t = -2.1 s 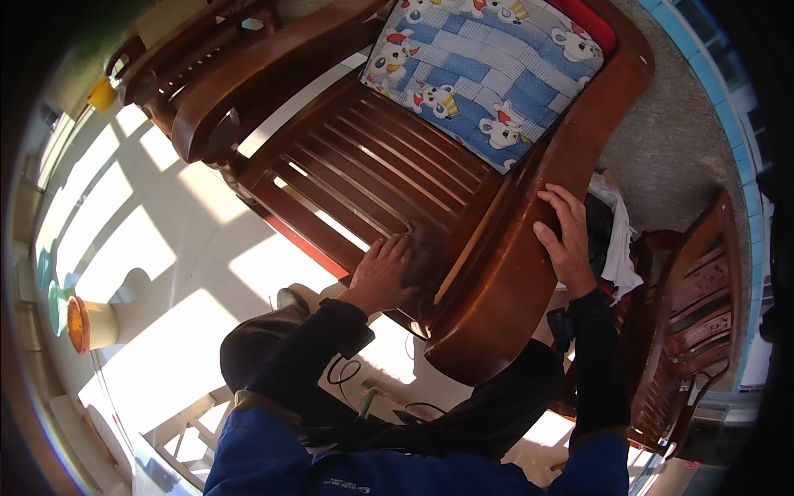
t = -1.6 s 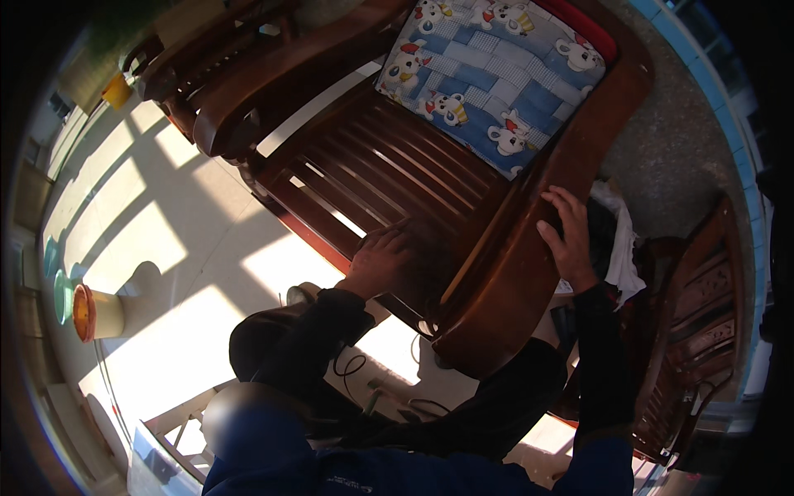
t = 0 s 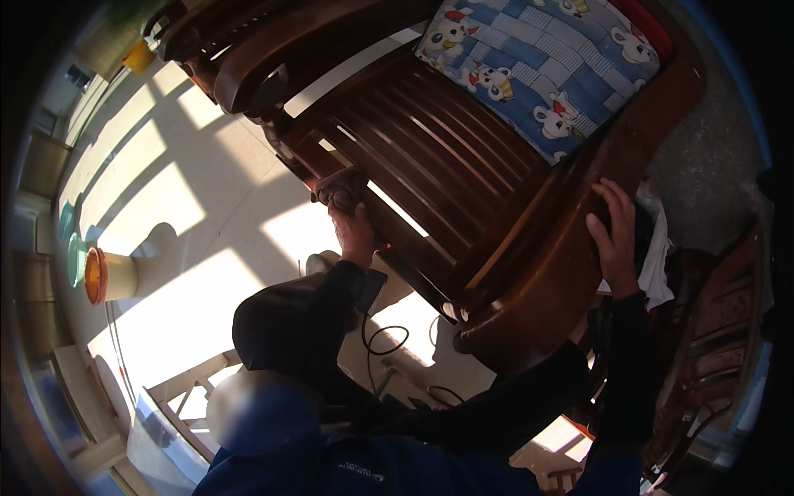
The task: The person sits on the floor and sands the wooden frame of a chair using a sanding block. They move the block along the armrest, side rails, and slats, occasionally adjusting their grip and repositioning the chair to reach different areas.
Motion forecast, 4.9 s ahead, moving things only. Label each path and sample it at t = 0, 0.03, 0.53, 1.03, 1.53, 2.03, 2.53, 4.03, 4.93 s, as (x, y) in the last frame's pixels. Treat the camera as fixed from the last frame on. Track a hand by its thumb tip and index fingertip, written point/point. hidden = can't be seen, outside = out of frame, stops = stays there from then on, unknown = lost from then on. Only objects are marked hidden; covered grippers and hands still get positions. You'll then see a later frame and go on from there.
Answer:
brown cloth: (341, 192) (344, 193) (417, 258) (412, 279) (392, 257) (354, 226) (392, 260) (423, 249) (412, 234)
left hand: (360, 204)/(329, 199) (366, 209)/(335, 204) (430, 284)/(418, 265) (419, 270)/(414, 263) (394, 250)/(393, 245) (349, 206)/(346, 212) (396, 258)/(390, 244) (453, 278)/(470, 259) (408, 247)/(428, 227)
right hand: (591, 216)/(597, 188) (591, 216)/(597, 187) (595, 215)/(599, 184) (602, 221)/(603, 187) (609, 225)/(611, 192) (609, 225)/(610, 191) (597, 217)/(601, 187) (584, 215)/(592, 186) (597, 217)/(600, 186)

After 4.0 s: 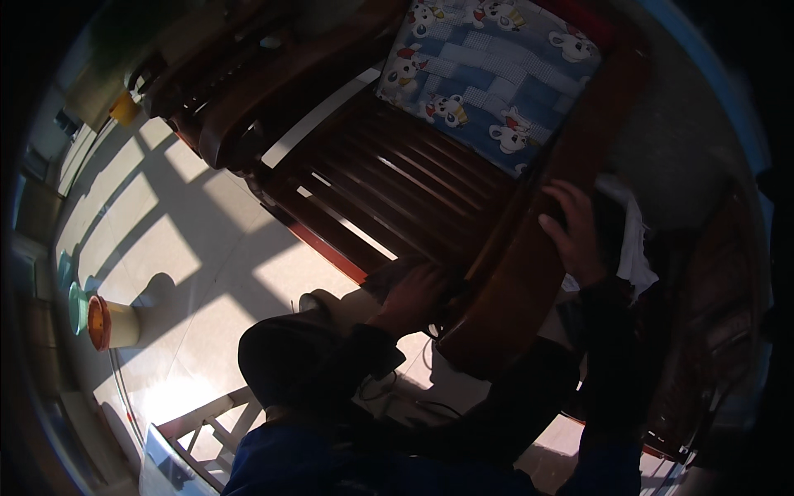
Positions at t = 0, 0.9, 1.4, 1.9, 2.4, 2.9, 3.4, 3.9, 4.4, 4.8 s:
brown cloth: (403, 277) (391, 263) (395, 266) (388, 270) (391, 250) (386, 238) stops
small stool with green metal legs: (397, 400) (397, 400) (397, 400) (397, 400) (397, 400) (397, 400) (397, 400) (404, 397) (393, 392) (365, 385)
left hand: (434, 300)/(447, 280) (388, 276)/(404, 255) (392, 274)/(406, 256) (410, 276)/(426, 258) (401, 244)/(410, 226) (375, 274)/(373, 258) (395, 432)/(384, 432) (392, 441)/(388, 440) (364, 429)/(358, 427) (336, 415)/(327, 409)
right hand: (543, 218)/(547, 190) (555, 218)/(554, 188) (560, 224)/(560, 191) (551, 220)/(553, 192) (548, 221)/(551, 192) (543, 215)/(546, 188) (544, 217)/(547, 189) (559, 232)/(558, 194) (565, 248)/(572, 205) (563, 243)/(567, 207)

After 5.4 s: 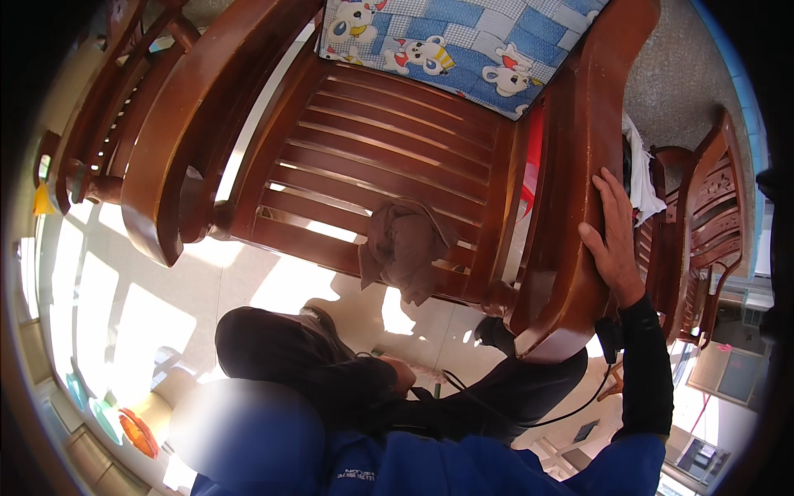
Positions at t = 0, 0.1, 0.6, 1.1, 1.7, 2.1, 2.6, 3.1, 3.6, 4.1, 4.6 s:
small stool with green metal legs: (424, 377) (431, 380) (392, 370) (392, 370) (392, 370) (392, 370) (392, 370) (392, 370) (392, 370) (402, 370) (376, 372)
left hand: (400, 398)/(395, 391) (409, 388)/(401, 383) (413, 332)/(415, 324) (201, 148)/(192, 110) (187, 148)/(174, 108) (188, 146)/(174, 107) (187, 149)/(173, 109) (177, 146)/(166, 108) (170, 139)/(162, 104) (156, 156)/(148, 119) (156, 159)/(147, 117)
right hand: (581, 226)/(598, 177) (581, 224)/(598, 177) (575, 216)/(592, 174) (570, 214)/(589, 172) (566, 214)/(586, 171) (562, 242)/(588, 198) (588, 305)/(607, 265) (496, 403)/(486, 402) (453, 411)/(449, 400) (451, 414)/(448, 405) (453, 419)/(451, 411)

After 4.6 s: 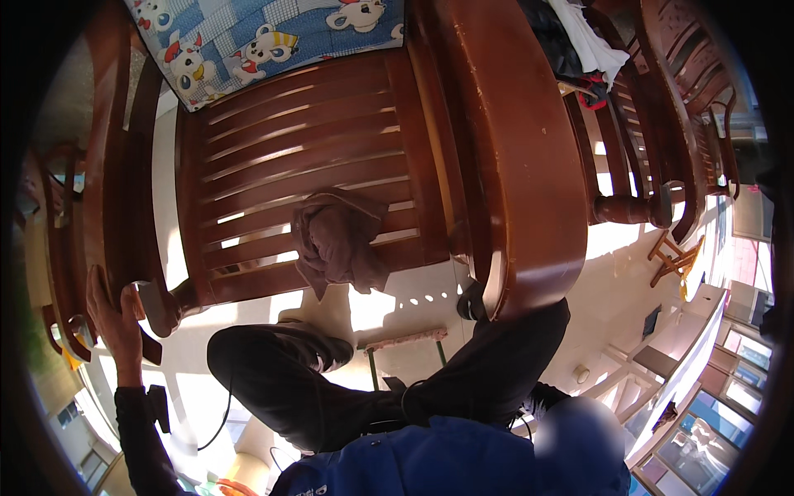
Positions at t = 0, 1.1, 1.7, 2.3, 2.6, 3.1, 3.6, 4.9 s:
brown cloth: (337, 239) (337, 239) (337, 239) (337, 239) (337, 239) (337, 239) (337, 239) (300, 236)
small stool with green metal legs: (403, 355) hidden hidden (360, 362) stops
left hand: (116, 288)/(92, 265) (137, 269)/(110, 246) (138, 265)/(113, 247) (132, 271)/(106, 248) (125, 262)/(102, 241) (121, 251)/(102, 231) (127, 264)/(103, 244) (111, 287)/(104, 283)
right hand: (501, 369)/(498, 360) (535, 343)/(528, 340) (533, 331)/(529, 323) (411, 304)/(410, 285) (451, 328)/(449, 311) (503, 367)/(505, 359) (415, 313)/(409, 274) (325, 246)/(316, 226)

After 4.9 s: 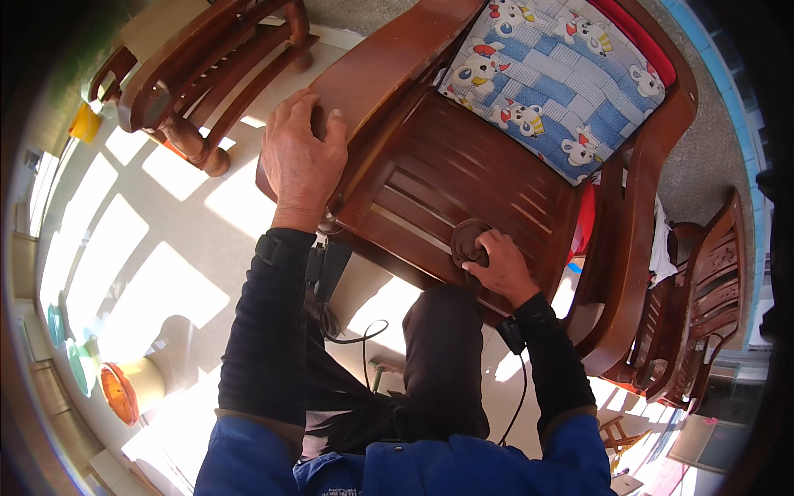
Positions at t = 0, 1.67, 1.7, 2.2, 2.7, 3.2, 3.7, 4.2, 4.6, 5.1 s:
brown cloth: (469, 244) (547, 268) (549, 266) (543, 239) (569, 214) (573, 236) (567, 278) (571, 238) (539, 175) (445, 129)
left hand: (331, 112)/(318, 101) (326, 110)/(312, 97) (326, 110)/(312, 97) (323, 114)/(310, 98) (307, 119)/(302, 101) (315, 119)/(307, 98) (329, 116)/(314, 99) (328, 120)/(317, 100) stops
right hand: (470, 264)/(479, 247) (551, 251)/(568, 253) (552, 247)/(569, 250) (540, 234)/(557, 226) (569, 214)/(586, 209) (572, 237)/(586, 235) (563, 283)/(578, 288) (570, 234)/(581, 229) (537, 170)/(549, 163) (450, 137)/(444, 116)

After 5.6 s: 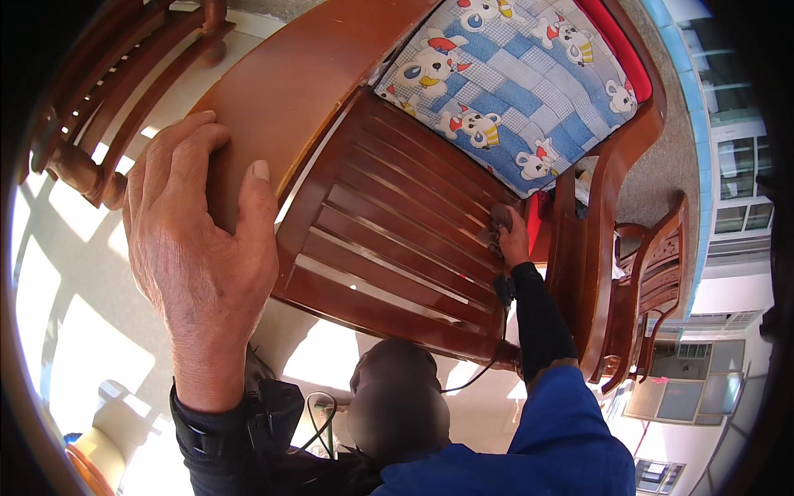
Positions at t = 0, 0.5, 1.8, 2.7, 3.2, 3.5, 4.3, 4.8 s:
brown cloth: (499, 222) (356, 147) (399, 184) (345, 186) (491, 259) (435, 247) (493, 283) (338, 238)
left hand: (241, 175)/(218, 141) (243, 171)/(219, 141) (246, 164)/(225, 133) (255, 164)/(226, 135) (261, 160)/(229, 130) (260, 159)/(232, 132) (261, 154)/(227, 129) (260, 153)/(228, 128)
right hand: (502, 228)/(506, 207) (359, 164)/(351, 136) (407, 202)/(401, 176) (354, 200)/(339, 172) (488, 271)/(492, 249) (441, 262)/(438, 234) (492, 298)/(497, 273) (351, 251)/(334, 225)

